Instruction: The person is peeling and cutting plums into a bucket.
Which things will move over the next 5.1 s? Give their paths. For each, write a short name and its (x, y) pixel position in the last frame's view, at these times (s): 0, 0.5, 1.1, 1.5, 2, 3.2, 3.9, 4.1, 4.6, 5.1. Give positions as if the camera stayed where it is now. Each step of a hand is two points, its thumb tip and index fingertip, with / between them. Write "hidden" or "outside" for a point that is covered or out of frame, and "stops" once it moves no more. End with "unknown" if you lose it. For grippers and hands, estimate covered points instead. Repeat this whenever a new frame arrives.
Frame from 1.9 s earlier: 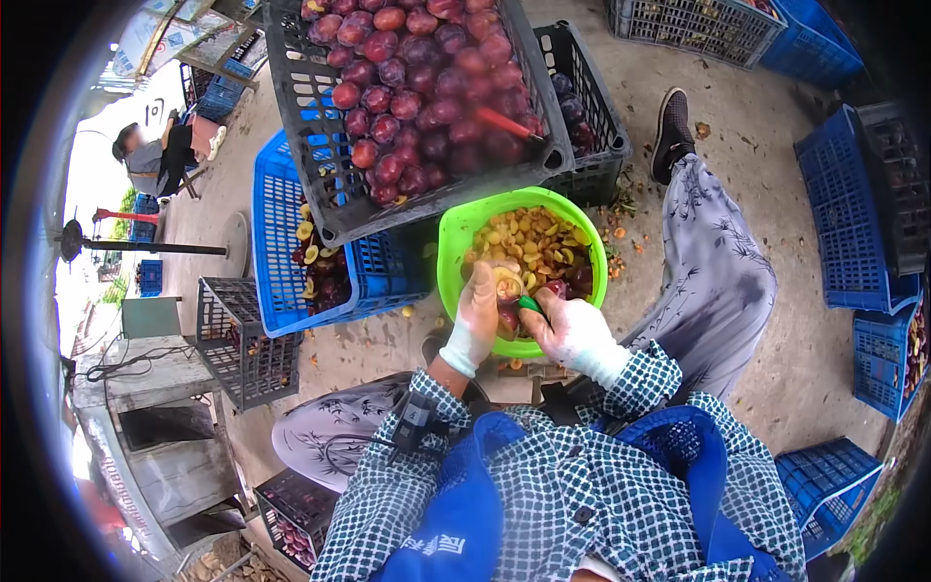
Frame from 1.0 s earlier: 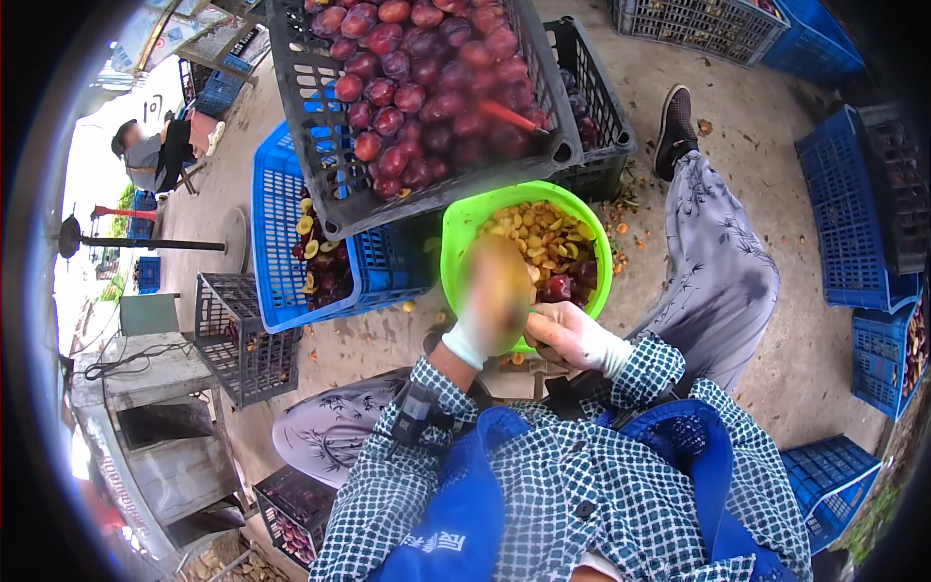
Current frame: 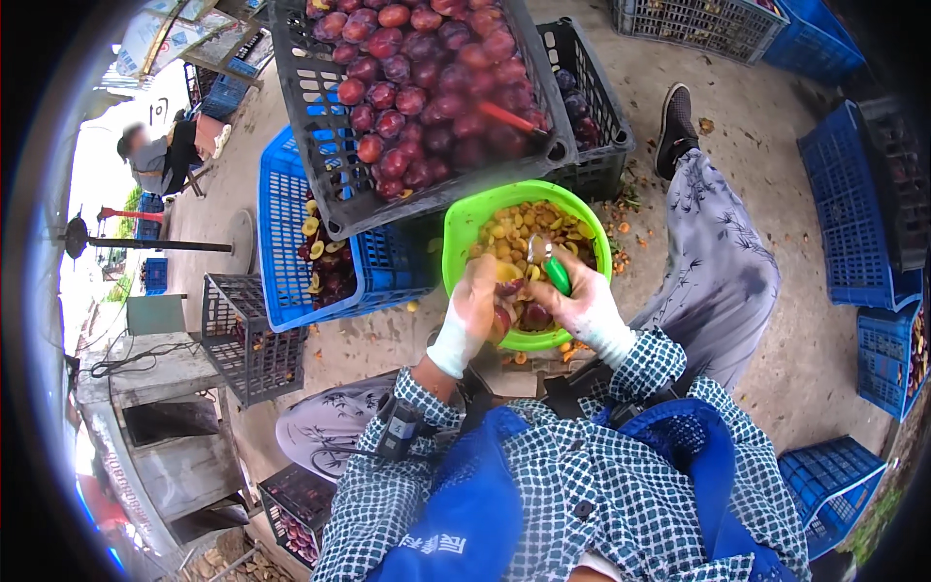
green-handled pitting tool: (554, 271) (564, 278) (585, 257) (582, 255) (573, 263) (531, 295) (528, 325) (522, 328) (588, 239) (606, 232)
handful of plum halves: (503, 294) (527, 320) hidden hidden hidden (509, 288) (506, 293) (513, 292) hidden hidden
left hand: (489, 261)/(503, 260) (514, 293)/(533, 310) (509, 299)/(496, 266) (515, 305)/(493, 286) (511, 285)/(497, 274) (483, 262)/(512, 259) (473, 257)/(517, 273) (469, 266)/(520, 270) (514, 261)/(515, 254) (564, 298)/(557, 266)
right hand: (534, 288)/(542, 251) (540, 292)/(538, 292) (561, 263)/(559, 263) (558, 265)/(558, 269) (553, 271)/(553, 272) (527, 308)/(539, 295) (522, 311)/(524, 340) (522, 309)/(525, 346) (586, 244)/(571, 266) (603, 235)/(585, 252)

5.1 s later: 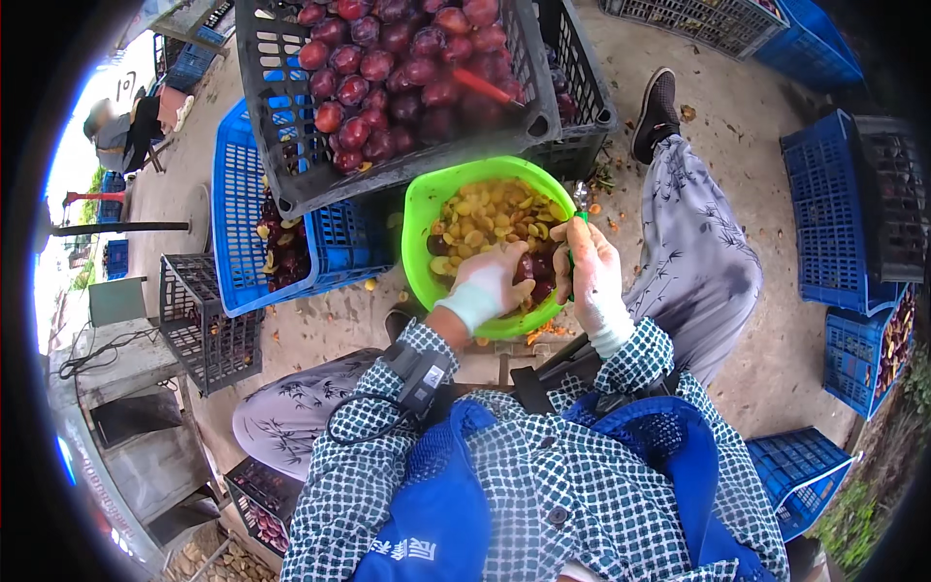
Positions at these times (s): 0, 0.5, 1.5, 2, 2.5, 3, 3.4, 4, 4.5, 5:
green-handled pitting tool: (580, 215) (520, 266) (507, 278) (506, 288) (508, 306) (543, 228) (556, 228) (506, 276) (503, 292) (509, 305)
handful of plum halves: (527, 269) (489, 257) (485, 273) (489, 278) (486, 267) (241, 242) hidden hidden hidden hidden
plum half: hidden hidden hidden hidden hidden (506, 303) (495, 286) (478, 258) (476, 261) (490, 257)
left hand: (530, 283)/(522, 248) (475, 245)/(487, 217) (457, 236)/(493, 238) (464, 239)/(502, 256) (451, 231)/(497, 244) (277, 231)/(252, 222) (514, 310)/(508, 284) (442, 231)/(487, 240) (435, 227)/(488, 261) (438, 214)/(507, 242)
right hand: (577, 218)/(556, 236) (514, 278)/(526, 276) (501, 290)/(517, 284) (498, 297)/(507, 304) (502, 287)/(506, 328) (546, 231)/(531, 263) (553, 229)/(541, 256) (504, 290)/(508, 268) (490, 303)/(500, 306) (511, 281)/(506, 322)

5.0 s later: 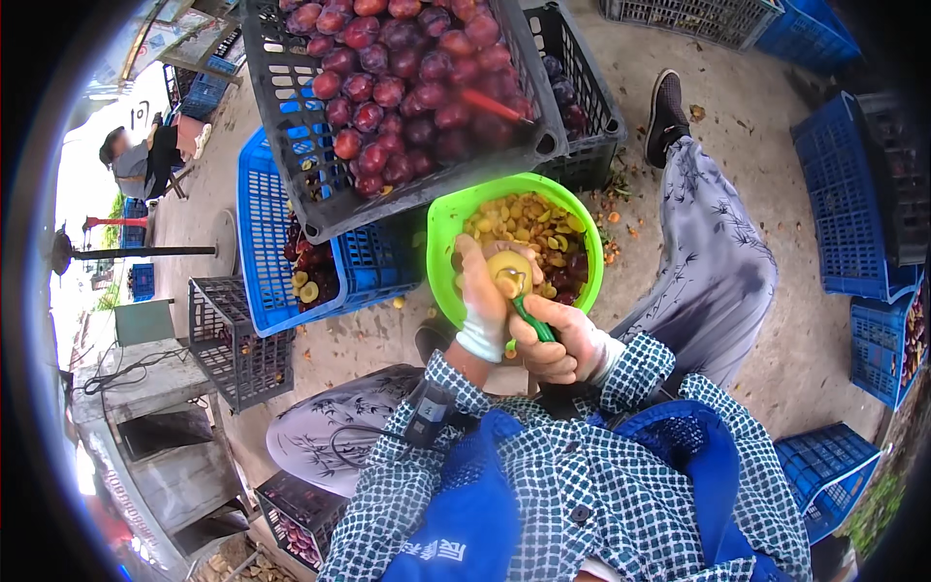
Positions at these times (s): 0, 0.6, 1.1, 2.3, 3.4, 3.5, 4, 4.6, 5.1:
green-handled pitting tool: (529, 317) (588, 244) (647, 235) (532, 293) (547, 259) (590, 221) (623, 225) (536, 283) (529, 293)
plum half: (509, 272) (310, 293) (310, 293) (310, 293) (310, 293) hidden hidden hidden hidden
handful of plum halves: hidden hidden hidden (513, 285) (468, 266) (339, 269) hidden hidden hidden
plum half: hidden hidden hidden hidden hidden (555, 282) (535, 275) (509, 266) (514, 271)
left hand: (457, 235)/(525, 257) (581, 269)/(580, 257) (580, 287)/(581, 258) (483, 251)/(524, 263) (440, 237)/(475, 257) (328, 258)/(347, 255) (554, 304)/(572, 284) (485, 246)/(513, 236) (487, 248)/(527, 250)
right hand: (531, 294)/(527, 334) (577, 257)/(562, 264) (656, 216)/(625, 228) (528, 307)/(531, 286) (545, 264)/(540, 295) (591, 230)/(574, 256) (626, 215)/(603, 233) (531, 296)/(541, 291) (524, 304)/(524, 310)

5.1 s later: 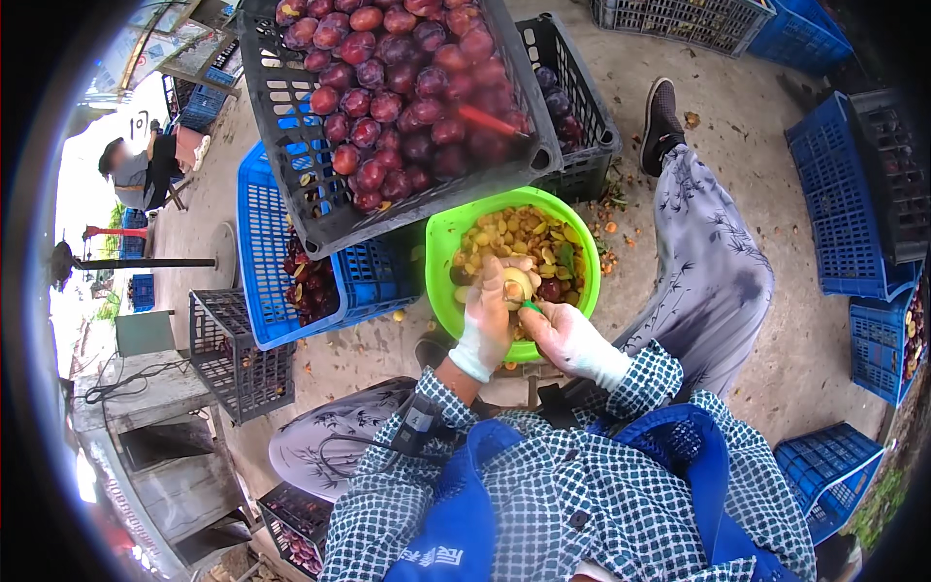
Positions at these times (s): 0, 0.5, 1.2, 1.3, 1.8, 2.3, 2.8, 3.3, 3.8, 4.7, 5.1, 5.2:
green-handled pitting tool: (528, 306) (524, 320) (583, 232) (584, 231) (536, 292) (527, 305) (521, 312) (548, 301) (559, 262) (523, 306) (515, 319) (514, 321)
handful of plum halves: (550, 290) (550, 290) (524, 290) (523, 290) (505, 290) (506, 292) (505, 299) (476, 285) hidden hidden hidden hidden
left hand: (487, 261)/(525, 263) (475, 251)/(523, 261) (552, 293)/(552, 277) (552, 293)/(551, 276) (491, 262)/(520, 255) (475, 262)/(511, 273) (472, 261)/(516, 288) (442, 254)/(477, 269) (460, 296)/(452, 290) (453, 262)/(496, 267) (441, 255)/(503, 286) (448, 253)/(506, 292)
right hand: (523, 316)/(523, 322) (530, 303)/(529, 343) (579, 239)/(571, 253) (580, 239)/(572, 253) (535, 304)/(541, 300) (524, 317)/(528, 307) (517, 320)/(517, 341) (546, 282)/(539, 320) (554, 264)/(546, 288) (518, 321)/(525, 312) (508, 331)/(513, 325) (507, 331)/(512, 338)

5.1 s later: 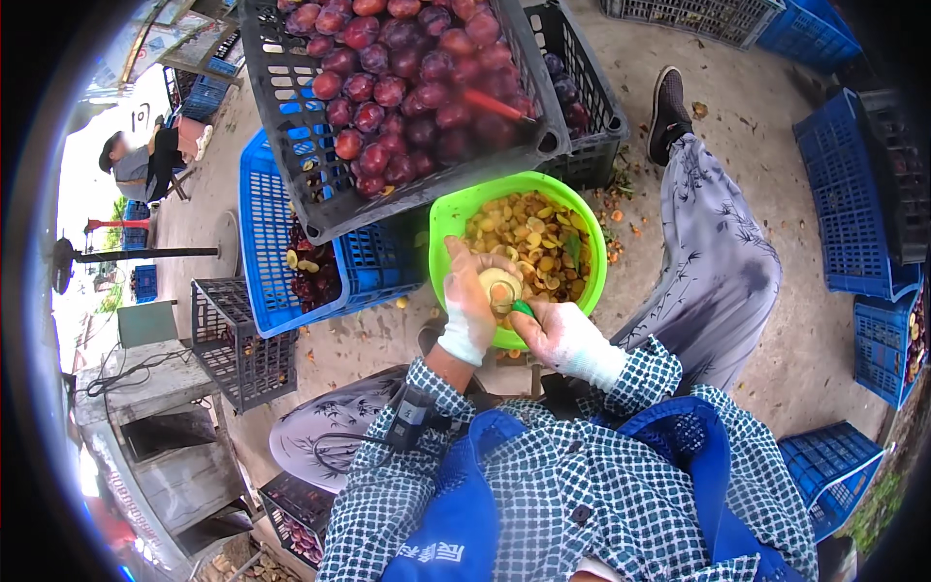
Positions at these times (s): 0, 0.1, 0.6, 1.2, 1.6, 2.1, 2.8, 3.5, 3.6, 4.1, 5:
green-handled pitting tool: (519, 307) (519, 309) (544, 293) (567, 248) (562, 245) (566, 251) (549, 252) (518, 267) (501, 279) stops
plum half: (499, 288) (500, 292) (480, 271) hidden hidden hidden hidden hidden hidden hidden hidden
dark red plum: hidden hidden hidden hidden hidden hidden hidden (428, 337) (399, 328) hidden hidden
left hand: (445, 240)/(508, 272) (452, 238)/(511, 278) (423, 235)/(474, 248) (482, 255)/(479, 252) (330, 268)/(326, 255) (434, 284)/(434, 280) (444, 254)/(458, 248) (412, 321)/(431, 318) (381, 323)/(402, 321) (409, 371)/(418, 353) (483, 329)/(496, 346)
right hand: (512, 319)/(517, 313) (512, 319)/(516, 326) (539, 282)/(530, 320) (563, 253)/(550, 275) (561, 248)/(552, 278) (568, 242)/(558, 266) (547, 242)/(539, 266) (530, 274)/(539, 245) (520, 271)/(528, 233) (530, 256)/(529, 233) (504, 261)/(500, 252)

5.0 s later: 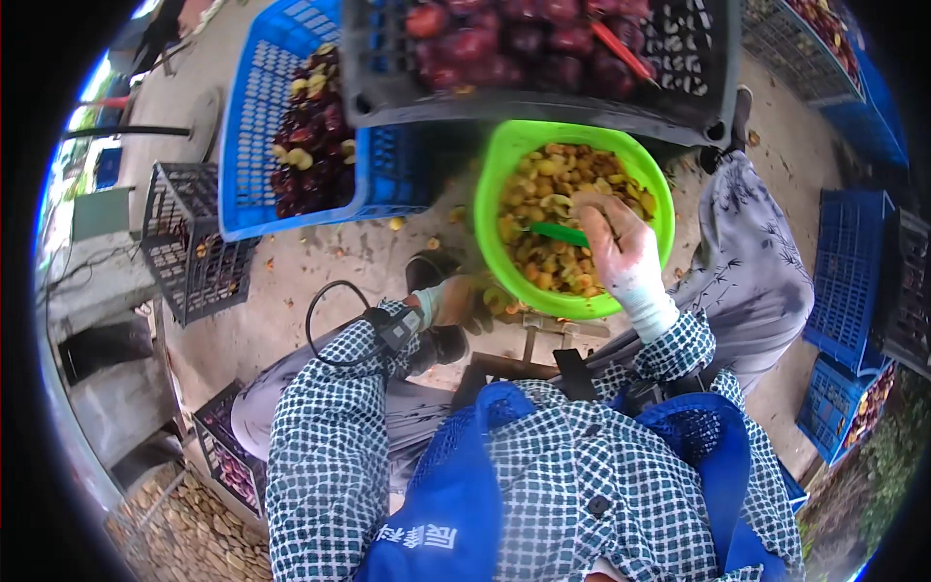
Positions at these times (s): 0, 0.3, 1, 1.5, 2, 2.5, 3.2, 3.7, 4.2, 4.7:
green-handled pitting tool: (556, 233) (556, 233) (540, 227) (591, 231) (620, 252) (614, 263) (611, 274) (651, 274) (639, 242) (625, 240)
handful of plum halves: hidden hidden hidden (532, 240) (573, 242) (584, 250) (591, 253) (585, 235) (585, 249) (586, 240)
left hand: (496, 277)/(505, 299) (493, 283)/(490, 277) (468, 267)/(477, 268) (512, 199)/(556, 205) (550, 194)/(588, 203) (567, 200)/(592, 219) (576, 210)/(593, 230) (545, 175)/(598, 204) (540, 195)/(577, 203) (570, 208)/(601, 225)
right hand: (590, 214)/(582, 201) (591, 212)/(591, 201) (562, 257)/(570, 224) (592, 257)/(582, 233) (613, 267)/(617, 243) (602, 281)/(609, 255) (597, 287)/(593, 280) (641, 257)/(618, 285) (609, 256)/(596, 236) (609, 253)/(616, 236)

